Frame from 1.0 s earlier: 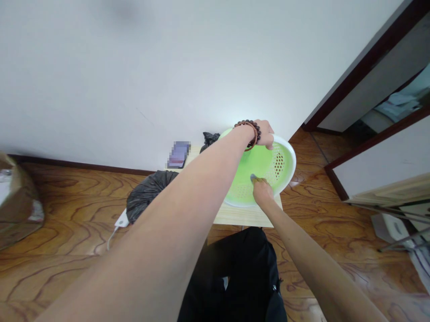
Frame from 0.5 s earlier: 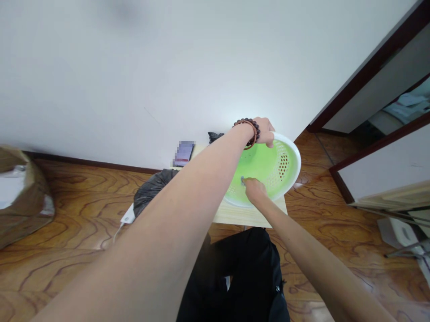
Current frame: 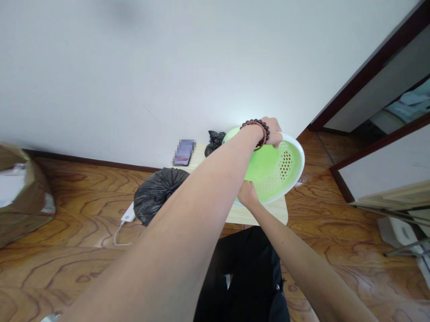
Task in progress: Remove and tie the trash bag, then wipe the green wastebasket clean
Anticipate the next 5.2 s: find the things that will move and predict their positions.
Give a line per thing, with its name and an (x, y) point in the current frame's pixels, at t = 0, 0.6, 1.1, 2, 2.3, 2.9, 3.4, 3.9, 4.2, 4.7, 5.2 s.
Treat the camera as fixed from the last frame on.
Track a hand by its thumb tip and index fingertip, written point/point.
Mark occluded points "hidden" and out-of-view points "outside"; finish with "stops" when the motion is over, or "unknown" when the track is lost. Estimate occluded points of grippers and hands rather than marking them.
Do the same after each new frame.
small gray wiping cloth: hidden hidden (253, 180) (240, 186) (267, 176) (265, 175) (248, 183) (243, 184) (257, 175) (238, 186) (245, 186)
left hand: (280, 148)/(278, 142) (278, 147)/(277, 142) (280, 148)/(280, 142) (278, 150)/(278, 143) (277, 150)/(280, 142) (271, 148)/(276, 140) (269, 147)/(274, 140) (271, 145)/(276, 140) (271, 147)/(275, 140) (268, 147)/(274, 140) (272, 148)/(276, 139)
right hand: (239, 188)/(234, 185) (245, 191)/(237, 187) (260, 187)/(253, 179) (245, 191)/(237, 183) (274, 182)/(266, 177) (271, 183)/(263, 177) (254, 188)/(246, 186) (248, 188)/(243, 184) (263, 182)/(257, 179) (240, 189)/(235, 185) (249, 191)/(246, 187)

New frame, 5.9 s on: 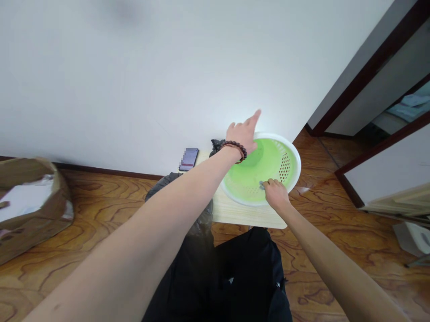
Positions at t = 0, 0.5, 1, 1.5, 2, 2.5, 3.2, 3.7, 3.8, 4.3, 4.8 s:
small gray wiping cloth: (262, 185) (258, 184) (258, 183) (259, 179) (239, 185) (246, 184) (239, 188) (261, 180) (251, 185) (258, 181) (244, 187)
left hand: (252, 143)/(259, 112) (260, 140)/(262, 131) (246, 142)/(246, 114) (262, 139)/(268, 129) (260, 143)/(269, 133) unknown
right hand: (268, 187)/(265, 186) (265, 184)/(263, 184) (264, 186)/(261, 186) (264, 181)/(263, 182) (243, 188)/(243, 186) (253, 188)/(250, 186) (245, 192)/(243, 189) (266, 183)/(264, 183) (258, 187)/(254, 186) (262, 186)/(259, 185) (251, 188)/(247, 188)

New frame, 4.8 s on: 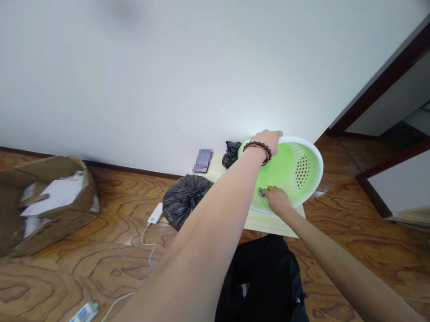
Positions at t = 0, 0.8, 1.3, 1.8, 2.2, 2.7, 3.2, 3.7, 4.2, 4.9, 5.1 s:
small gray wiping cloth: (262, 192) (266, 195) (268, 197) (278, 194) (276, 189) (275, 190) (274, 191) (270, 191) stops
left hand: (273, 149)/(281, 137) (282, 153)/(285, 143) (287, 155)/(309, 147) (289, 150)/(293, 141) (286, 151)/(286, 144) (290, 151)/(291, 144) (295, 153)/(295, 144) (285, 153)/(290, 144) stops
right hand: (269, 194)/(265, 193) (266, 198)/(262, 196) (276, 200)/(271, 201) (286, 198)/(283, 197) (284, 192)/(280, 192) (254, 191)/(252, 190) (278, 194)/(275, 192) (275, 194)/(272, 194) (255, 192)/(251, 193) (254, 193)/(250, 192) (274, 196)/(270, 197)

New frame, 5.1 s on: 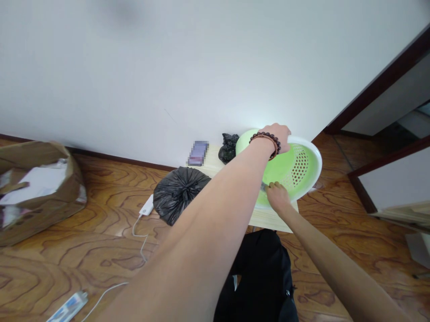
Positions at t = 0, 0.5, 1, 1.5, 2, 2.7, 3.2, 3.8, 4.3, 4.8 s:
green wastebasket with white rim: (282, 168) (281, 168) (282, 168) (282, 167) (279, 167) (272, 170) (274, 172) (277, 174) (277, 169) (279, 166)
small gray wiping cloth: (264, 187) (267, 187) (270, 186) (273, 186) (262, 188) (248, 192) (259, 185) (271, 189) (273, 184) (269, 180)
left hand: (284, 148)/(289, 139) (282, 148)/(287, 140) (284, 148)/(288, 139) (284, 148)/(288, 139) (286, 149)/(288, 140) (271, 150)/(277, 142) unknown
right hand: (269, 192)/(266, 193) (254, 193)/(250, 193) (253, 193)/(250, 193) (280, 191)/(277, 192) (260, 197)/(255, 196) (256, 196)/(252, 196) (266, 191)/(264, 192) (277, 192)/(275, 193) (280, 188)/(278, 190) (276, 185)/(273, 186)

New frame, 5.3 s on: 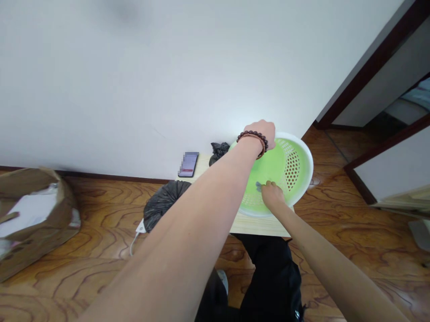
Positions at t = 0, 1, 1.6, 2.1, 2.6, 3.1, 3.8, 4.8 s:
small gray wiping cloth: (259, 186) (256, 187) (256, 187) (255, 185) (256, 184) (268, 180) (266, 183) (243, 191)
left hand: (272, 144)/(271, 135) (272, 143)/(270, 132) (269, 143)/(268, 133) (268, 141)/(266, 133) (266, 139)/(264, 128) (268, 139)/(265, 129) (262, 142)/(264, 126) (274, 148)/(273, 143)
right hand: (267, 189)/(265, 191) (264, 190)/(262, 191) (263, 190)/(261, 191) (262, 188)/(259, 190) (263, 186)/(261, 187) (272, 183)/(271, 184) (272, 188)/(271, 189) (252, 196)/(248, 196)

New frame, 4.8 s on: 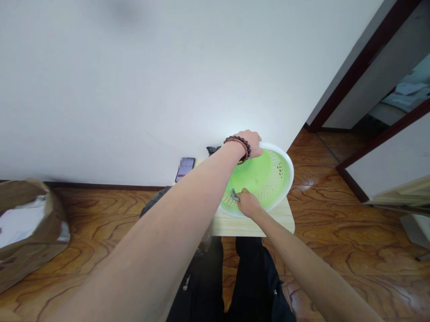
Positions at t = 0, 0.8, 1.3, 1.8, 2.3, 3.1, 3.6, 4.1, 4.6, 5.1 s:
small gray wiping cloth: (234, 195) (246, 192) (237, 195) (240, 198) (242, 197) (241, 202) (250, 197) (263, 184) (249, 194) (237, 202)
right hand: (242, 199)/(239, 200) (253, 194)/(251, 196) (245, 197)/(243, 199) (242, 200)/(239, 198) (248, 199)/(244, 197) (246, 202)/(241, 199) (257, 199)/(253, 198) (268, 189)/(266, 188) (256, 196)/(254, 197) (244, 206)/(241, 203)

